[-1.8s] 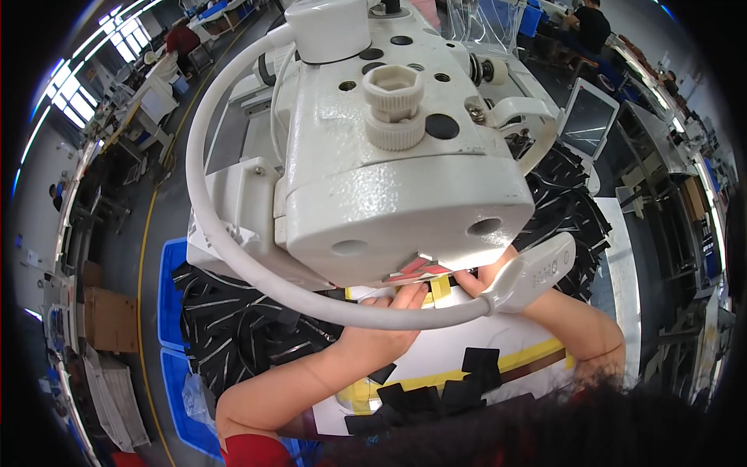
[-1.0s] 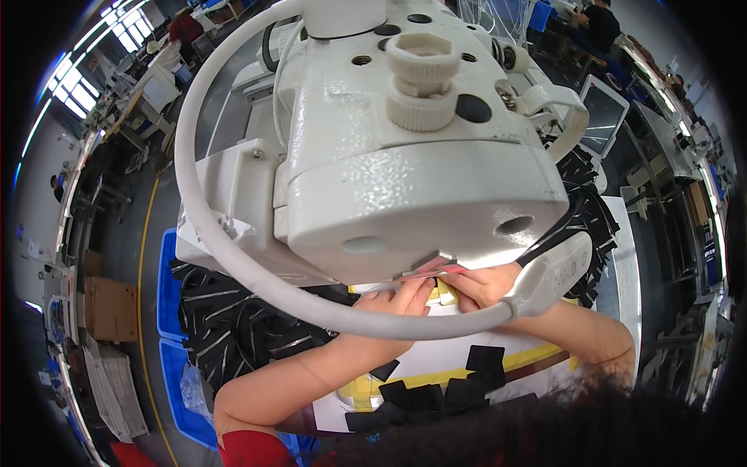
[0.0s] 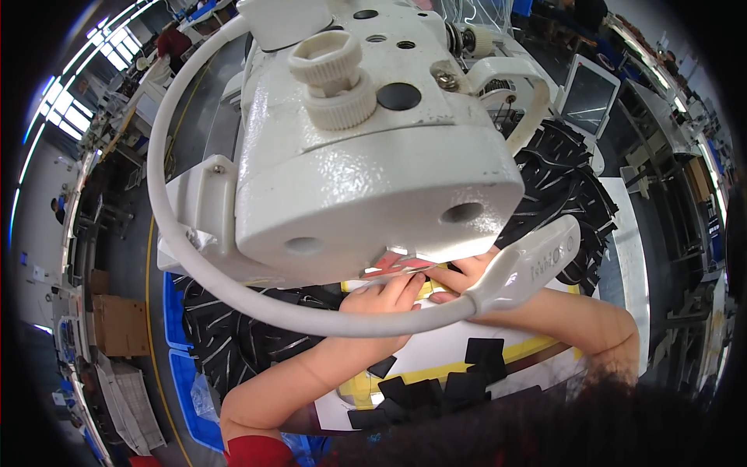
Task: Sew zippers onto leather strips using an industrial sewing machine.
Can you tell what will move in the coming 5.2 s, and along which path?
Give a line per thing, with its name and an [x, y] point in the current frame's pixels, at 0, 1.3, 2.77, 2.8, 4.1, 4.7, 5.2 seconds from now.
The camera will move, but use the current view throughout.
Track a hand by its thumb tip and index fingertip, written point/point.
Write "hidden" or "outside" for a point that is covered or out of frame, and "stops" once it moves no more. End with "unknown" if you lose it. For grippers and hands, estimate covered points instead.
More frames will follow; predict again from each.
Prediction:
black zipper with silver teeth: [426, 277] hidden hidden hidden [311, 312] stops
black rectangular leather piece: [484, 350] [484, 350] [484, 350] [484, 350] hidden [430, 334] [424, 320]
left hand: [410, 308]/[416, 277] [405, 302]/[415, 271] [397, 301]/[403, 277] [399, 301]/[404, 276] [241, 286]/[232, 266] [377, 407]/[395, 369] [422, 329]/[428, 316]
right hand: [450, 296]/[439, 274] [457, 290]/[441, 268] [446, 259]/[439, 224] [446, 257]/[439, 223] [425, 388]/[400, 379] [440, 337]/[434, 321] [451, 329]/[448, 323]

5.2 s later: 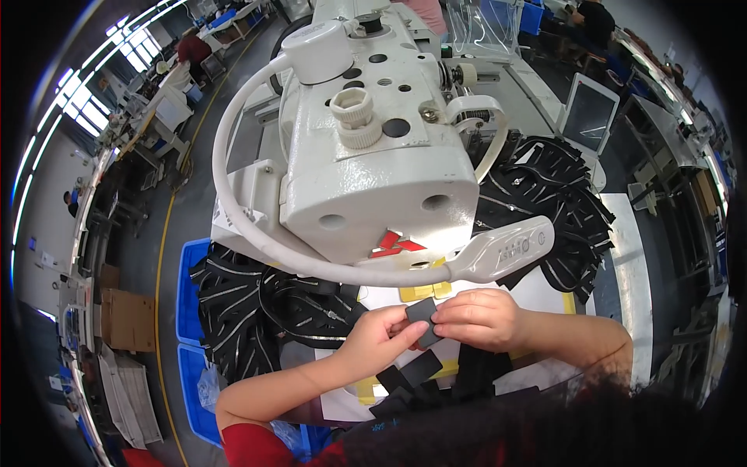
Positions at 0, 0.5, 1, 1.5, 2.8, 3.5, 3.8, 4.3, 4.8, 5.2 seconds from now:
black rectangular leather piece: [423, 318] [423, 309] [424, 313] [431, 314] [422, 277] [424, 278] [424, 277] [425, 276] [425, 275] [431, 276]
black zipper with silver teeth: hidden hidden hidden hidden hidden hidden hidden [470, 219] [455, 264] [453, 268]
left hand: [422, 328]/[428, 318] [419, 318]/[431, 299] [421, 319]/[423, 309] [424, 324]/[424, 312] [414, 309]/[418, 280] [415, 305]/[419, 285] [422, 304]/[422, 282] [418, 300]/[423, 276] [417, 300]/[422, 285] [420, 303]/[424, 283]
right hand: [449, 329]/[445, 322] [433, 318]/[439, 307] [433, 319]/[437, 310] [453, 317]/[437, 306] [449, 282]/[443, 273] [457, 289]/[448, 282] [446, 290]/[434, 281] [470, 233]/[469, 214] [462, 272]/[458, 258] [456, 262]/[453, 249]

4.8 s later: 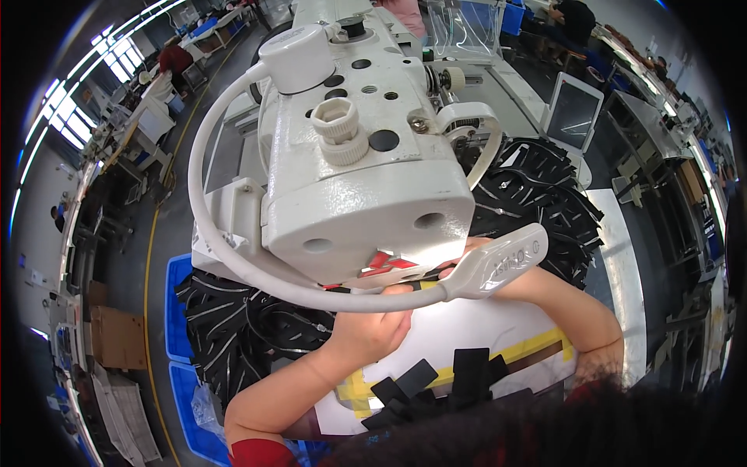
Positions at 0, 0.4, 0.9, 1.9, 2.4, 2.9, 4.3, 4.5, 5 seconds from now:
right hand: [451, 278]/[447, 264] [445, 269]/[442, 256] [442, 272]/[431, 255] [442, 299]/[429, 281] [438, 304]/[427, 285] [435, 303]/[427, 285] [445, 306]/[434, 282] [445, 304]/[433, 280] [439, 309]/[426, 283]

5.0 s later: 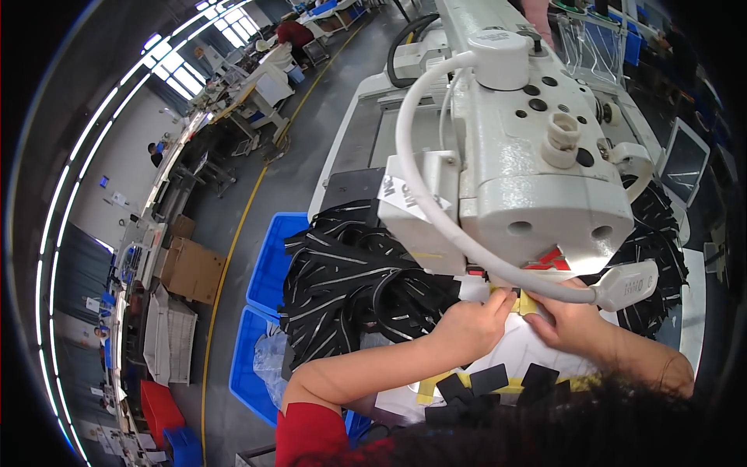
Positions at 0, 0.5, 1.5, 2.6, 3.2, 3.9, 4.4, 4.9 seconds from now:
black rectangular leather piece: hidden hidden [518, 292] [499, 330] hidden hidden hidden hidden
black zipper with silver teeth: hidden hidden hidden [540, 333] [543, 330] [542, 326] [586, 318] [531, 329]
left hand: [498, 318]/[509, 292] [501, 315]/[506, 297] [503, 315]/[505, 303] [500, 342]/[511, 326] [504, 329]/[505, 319] [495, 328]/[502, 320] [490, 325]/[493, 290] [491, 327]/[496, 287]
right hand: [533, 323]/[530, 295] [541, 306]/[541, 281] [540, 306]/[537, 298] [529, 330]/[526, 314] [522, 327]/[521, 315] [518, 330]/[516, 324] [519, 314]/[517, 306] [523, 302]/[517, 300]

